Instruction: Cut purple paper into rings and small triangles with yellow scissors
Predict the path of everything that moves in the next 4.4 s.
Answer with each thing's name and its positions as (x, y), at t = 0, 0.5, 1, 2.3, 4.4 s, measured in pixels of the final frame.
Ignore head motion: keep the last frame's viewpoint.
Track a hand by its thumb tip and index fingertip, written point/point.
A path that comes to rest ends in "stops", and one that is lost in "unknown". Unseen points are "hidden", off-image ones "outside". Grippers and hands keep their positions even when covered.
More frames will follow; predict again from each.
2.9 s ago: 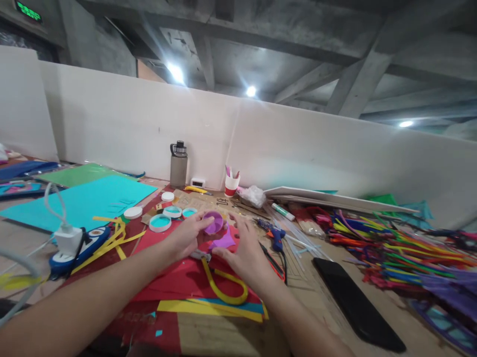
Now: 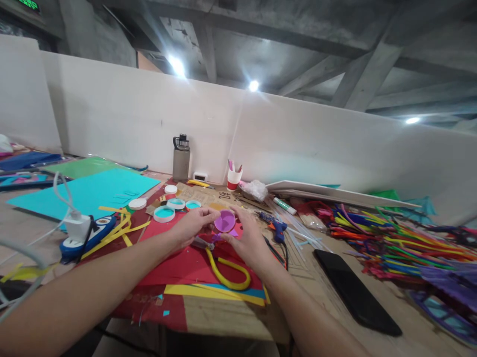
round purple paper cap: (225, 221) (220, 212) (187, 194) (188, 202) hidden
purple paper piece with raised ring: (222, 220) (222, 220) (222, 220) (230, 208) (189, 195)
purple paper scrap with round hole: (221, 236) (221, 236) (221, 236) hidden (215, 213)
left hand: (221, 213)/(219, 220) (216, 204)/(214, 210) (188, 188)/(186, 189) (213, 218)/(210, 219) (191, 190)/(186, 186)
right hand: (223, 234)/(228, 207) (225, 231)/(230, 208) (229, 231)/(226, 228) (239, 210)/(232, 207) (225, 208)/(227, 213)

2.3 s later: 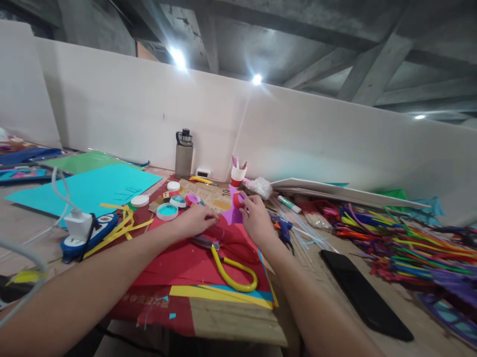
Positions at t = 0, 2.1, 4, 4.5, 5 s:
yellow-handled scissors: (226, 266) (226, 266) (239, 203) (248, 215) (243, 220)
purple paper piece with raised ring: (236, 206) (193, 193) (193, 191) (202, 203) (210, 201)
purple paper scrap with round hole: hidden (220, 211) (218, 228) stops
left hand: (218, 217)/(215, 217) (195, 187)/(190, 183) (195, 184)/(192, 181) (204, 194)/(202, 190) (209, 194)/(206, 187)
right hand: (244, 208)/(237, 205) (230, 206)/(232, 211) (235, 215)/(233, 191) (234, 206)/(234, 206) unknown

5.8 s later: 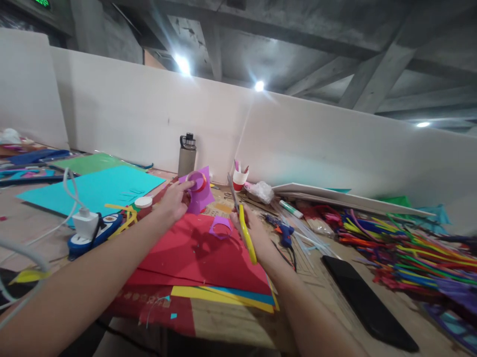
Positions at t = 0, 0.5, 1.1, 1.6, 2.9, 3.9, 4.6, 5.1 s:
purple paper piece with raised ring: (198, 188) (212, 200) (212, 202) (212, 202) (214, 206) stops
left hand: (196, 183)/(193, 180) (212, 193)/(210, 188) (214, 195)/(212, 190) (213, 194)/(211, 190) (219, 200)/(215, 193) (218, 199)/(213, 193) (223, 202)/(220, 198) (222, 203)/(220, 197)
right hand: (230, 213)/(232, 215) (227, 217)/(228, 220) (226, 217)/(229, 224) stops

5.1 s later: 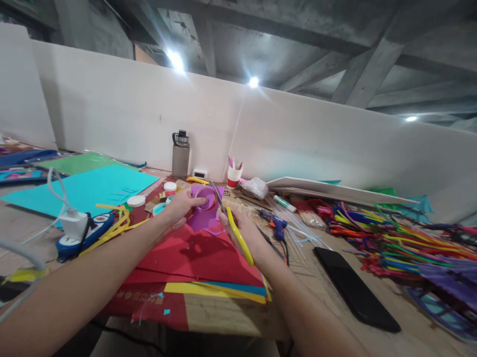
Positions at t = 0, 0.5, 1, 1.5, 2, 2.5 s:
yellow-handled scissors: (233, 226) (232, 227) (232, 228) (232, 229) (232, 230) (243, 219)
purple paper piece with raised ring: (205, 204) (203, 204) (201, 204) (201, 206) (200, 208) (218, 191)
left hand: (213, 200)/(212, 193) (212, 201)/(210, 195) (208, 203)/(208, 196) (208, 206)/(207, 198) (204, 206)/(204, 197) (207, 188)/(201, 193)
right hand: (219, 214)/(220, 221) (218, 215)/(218, 219) (217, 218)/(215, 218) (217, 218)/(215, 218) (216, 219)/(218, 225) (233, 205)/(232, 214)

